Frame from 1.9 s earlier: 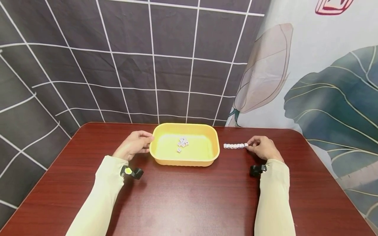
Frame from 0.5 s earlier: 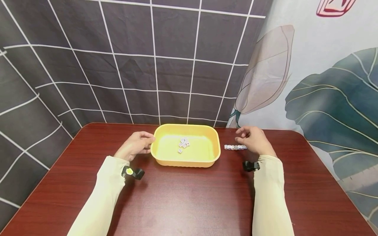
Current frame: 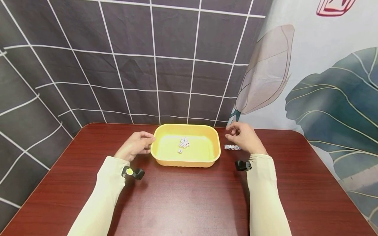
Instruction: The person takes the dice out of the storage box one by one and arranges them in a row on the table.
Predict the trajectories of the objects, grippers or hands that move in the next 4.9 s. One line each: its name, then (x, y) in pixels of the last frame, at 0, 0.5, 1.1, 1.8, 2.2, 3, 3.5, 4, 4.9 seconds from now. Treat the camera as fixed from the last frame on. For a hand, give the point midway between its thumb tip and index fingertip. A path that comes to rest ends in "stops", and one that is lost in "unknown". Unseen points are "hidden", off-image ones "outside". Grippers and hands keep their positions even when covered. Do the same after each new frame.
small white die: (188, 145) (188, 145) (188, 145) (188, 145) (188, 145) (188, 146) (189, 146) (194, 143) (202, 139)
right hand: (229, 134) (219, 133) (206, 136) (195, 143) (193, 147) (192, 149) (194, 149) (197, 146) (205, 141)

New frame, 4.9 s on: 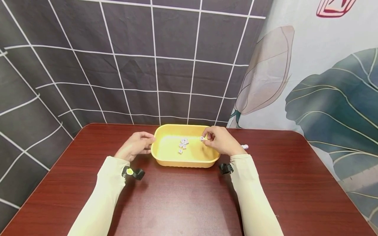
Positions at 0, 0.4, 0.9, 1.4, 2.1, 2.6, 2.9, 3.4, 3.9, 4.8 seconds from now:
small white die: (202, 139) (207, 137) (214, 135) (224, 133) (236, 134) (246, 137) (249, 139) (252, 143) (251, 146) (250, 147)
right hand: (206, 141) (211, 139) (218, 137) (228, 136) (241, 136) (250, 140) (253, 141) (255, 145) stops

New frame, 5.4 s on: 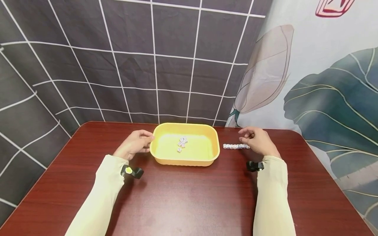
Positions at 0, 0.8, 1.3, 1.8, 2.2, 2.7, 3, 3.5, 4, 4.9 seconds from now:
small white die: (183, 146) (183, 146) (183, 146) (183, 146) (183, 146) (183, 146) (183, 147) (182, 148) (183, 148) (191, 142)
right hand: (243, 137) (225, 132) (211, 133) (196, 139) (190, 144) (188, 148) (187, 149) (187, 150) (186, 150) (194, 145)

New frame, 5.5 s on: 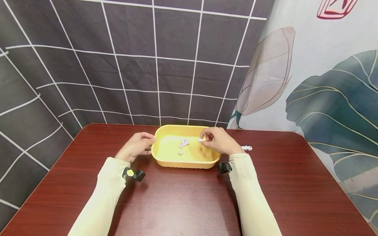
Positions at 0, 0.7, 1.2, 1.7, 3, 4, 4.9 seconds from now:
small white die: (200, 140) (212, 136) (219, 134) (227, 134) (249, 137) (256, 146) (253, 148)
right hand: (203, 143) (216, 139) (222, 137) (230, 136) (254, 140) (260, 148) (257, 149)

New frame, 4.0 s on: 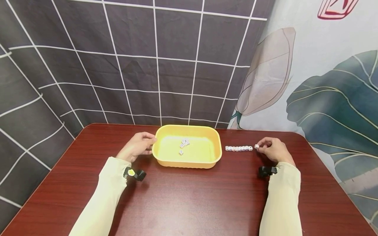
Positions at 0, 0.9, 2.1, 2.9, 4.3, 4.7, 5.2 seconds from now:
right hand: (260, 148) (258, 149) (239, 135) (215, 134) (187, 154) stops

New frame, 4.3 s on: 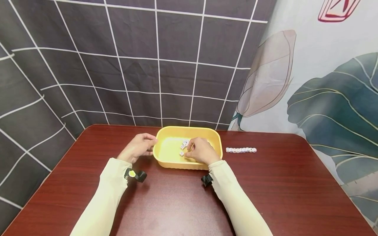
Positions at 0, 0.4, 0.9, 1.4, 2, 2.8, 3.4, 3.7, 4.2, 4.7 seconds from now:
small white die: (181, 154) (181, 154) (182, 153) (182, 152) (188, 149) (200, 142) (209, 139) (213, 138) (221, 136) (230, 135)
right hand: (188, 155) (186, 157) (185, 155) (186, 155) (191, 152) (203, 145) (213, 142) (216, 141) (225, 139) (234, 138)

